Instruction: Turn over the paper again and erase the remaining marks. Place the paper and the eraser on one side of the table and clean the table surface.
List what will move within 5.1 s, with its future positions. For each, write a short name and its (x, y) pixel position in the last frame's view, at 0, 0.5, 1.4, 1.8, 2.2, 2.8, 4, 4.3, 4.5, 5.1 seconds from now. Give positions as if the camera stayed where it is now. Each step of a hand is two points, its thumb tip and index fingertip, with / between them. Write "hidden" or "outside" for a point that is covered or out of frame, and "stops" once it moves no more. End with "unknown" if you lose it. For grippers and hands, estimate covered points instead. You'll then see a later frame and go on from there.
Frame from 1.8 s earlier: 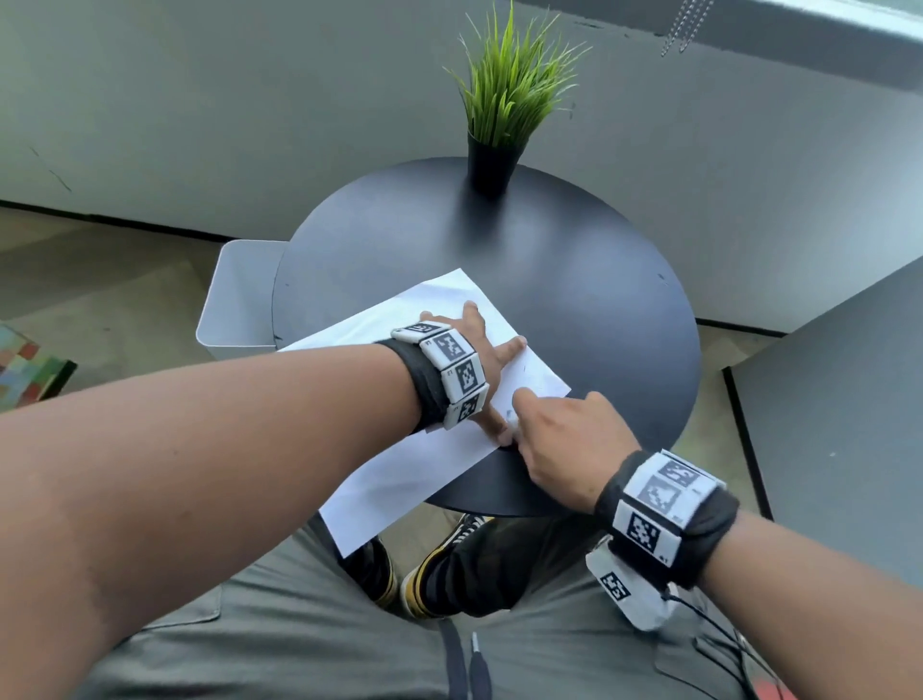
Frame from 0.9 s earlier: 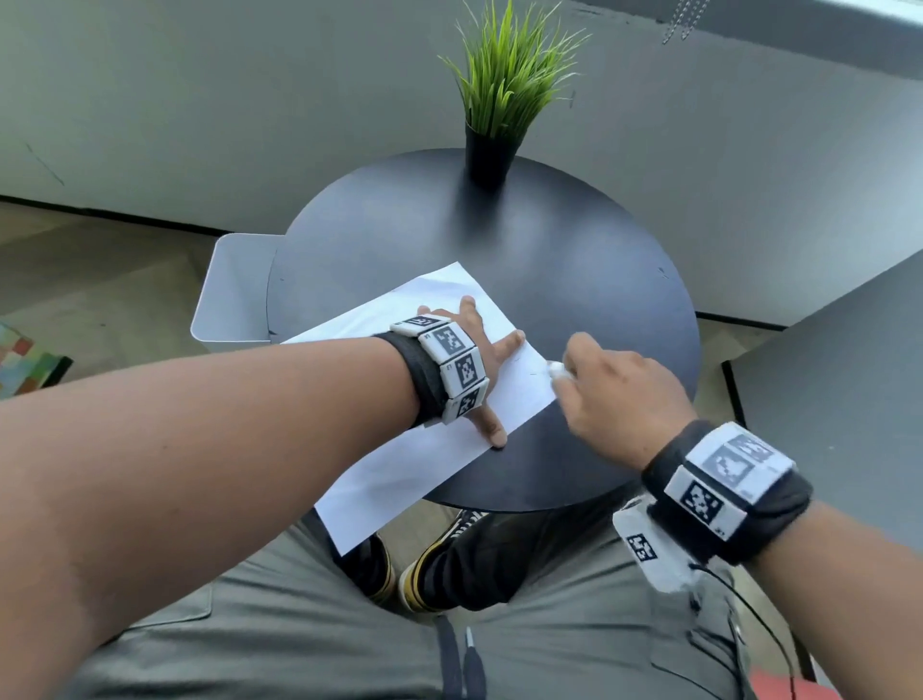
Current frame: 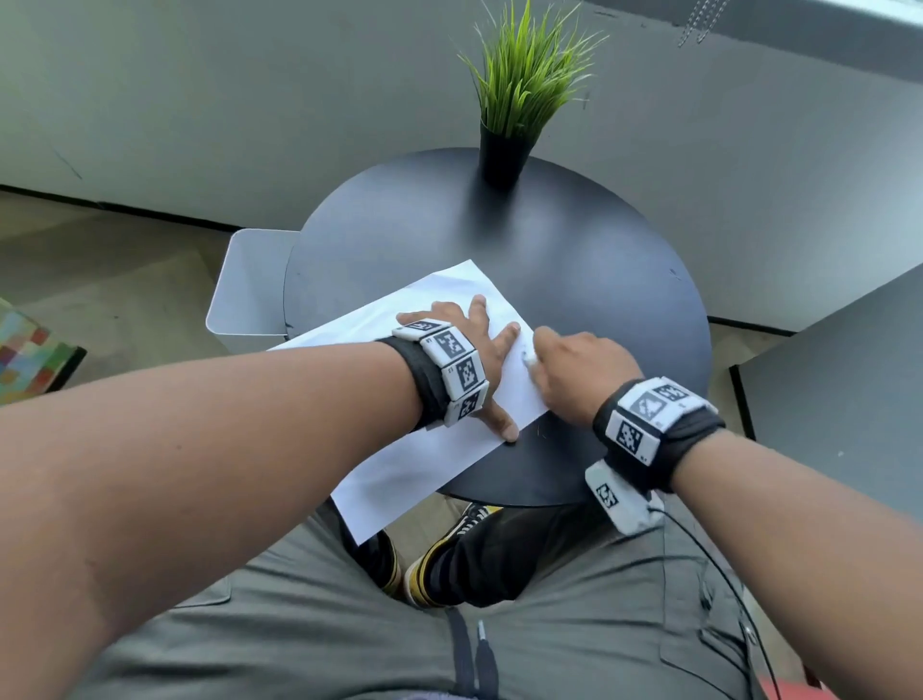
white sheet of paper: (425, 440) (429, 441) (432, 439) (432, 440) (430, 440) (430, 440) (429, 445) (445, 435) (436, 404) (437, 347)
small white eraser: (529, 357) (519, 403) (545, 394) (525, 412) (542, 366) (530, 381) (514, 401) (607, 349) (610, 350) (621, 353)
left hand: (520, 435)/(514, 317) (523, 439)/(529, 324) (530, 442)/(530, 323) (527, 440)/(528, 323) (528, 442)/(530, 324) (525, 441)/(529, 326) (522, 445)/(522, 329) (525, 412)/(499, 330) (468, 353)/(452, 297) (439, 288)/(416, 275)
right hand: (531, 356)/(551, 358) (527, 396)/(550, 399) (549, 394)/(570, 395) (532, 410)/(551, 410) (542, 364)/(561, 367) (533, 384)/(557, 383) (517, 404)/(539, 405) (620, 350)/(625, 349) (596, 371)/(597, 369) (526, 370)/(537, 364)

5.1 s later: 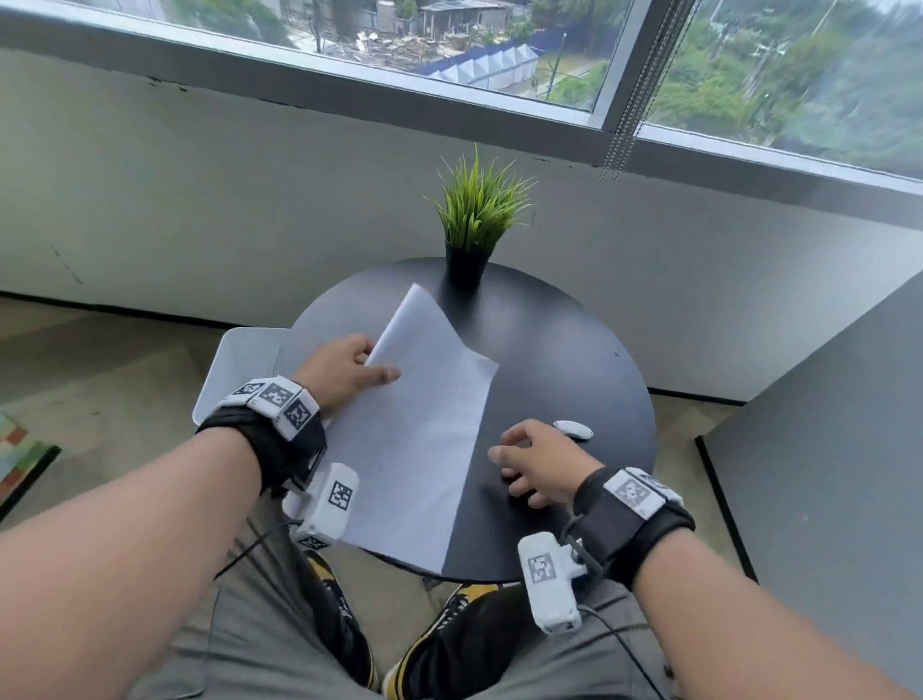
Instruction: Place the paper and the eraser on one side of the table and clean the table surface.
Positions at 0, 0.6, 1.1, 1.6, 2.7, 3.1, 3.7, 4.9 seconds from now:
white sheet of paper: (408, 430) (457, 272) (537, 290) (512, 330) (538, 330) stops
small white eraser: (573, 430) (573, 430) (573, 430) (572, 423) (554, 348) stops
left hand: (410, 379)/(390, 368) (378, 304)/(361, 279) (429, 359)/(439, 322) (434, 368)/(466, 361) (444, 451)/(447, 423) (442, 487)/(446, 467) (470, 445)/(468, 424) (384, 517)/(370, 439)
right hand: (489, 448)/(500, 442) (545, 308)/(542, 314) (560, 356)/(561, 357) (565, 426)/(568, 417) (471, 413)/(470, 390) (540, 420)/(560, 399) (494, 459)/(517, 408) (473, 481)/(506, 429)

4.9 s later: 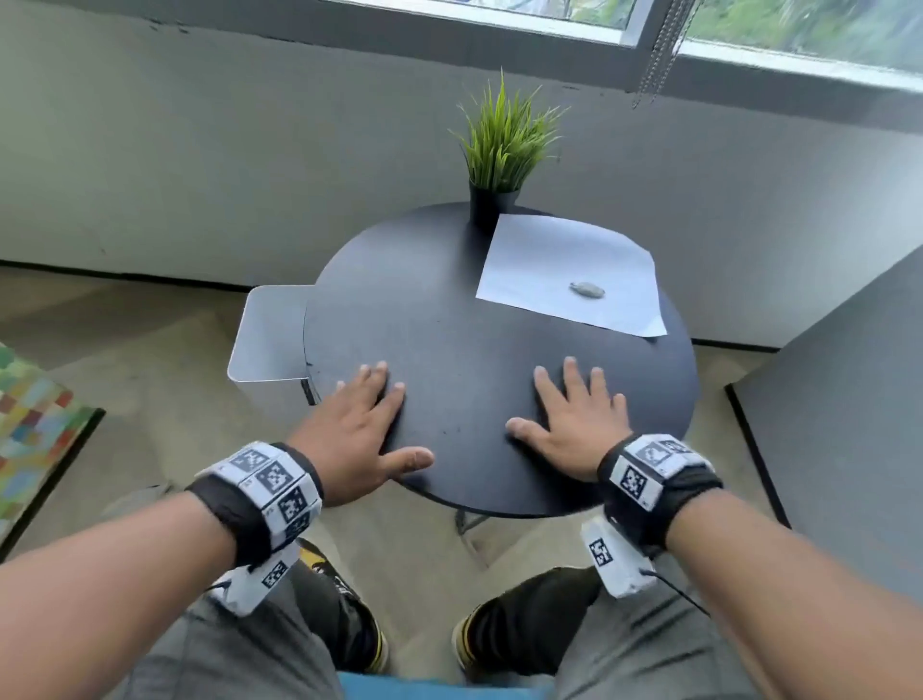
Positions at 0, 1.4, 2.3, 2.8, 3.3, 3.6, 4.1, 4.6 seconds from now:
white plastic waste bin: (271, 343) (292, 400) (332, 527) (318, 508) (324, 498) (306, 493) (298, 484) (315, 481)
left hand: (431, 451)/(406, 384) (267, 403)/(251, 405) (277, 488)/(280, 492) (267, 481)/(283, 488) (275, 466)/(286, 474) (269, 462)/(284, 473) (265, 454)/(278, 466) (265, 455)/(283, 464)
right hand: (512, 421)/(541, 372) (428, 452)/(444, 398) (361, 512)/(402, 436) (303, 552)/(337, 455) (342, 495)/(381, 413) (301, 480)/(351, 416) (269, 516)/(294, 452) (436, 349)/(465, 309)

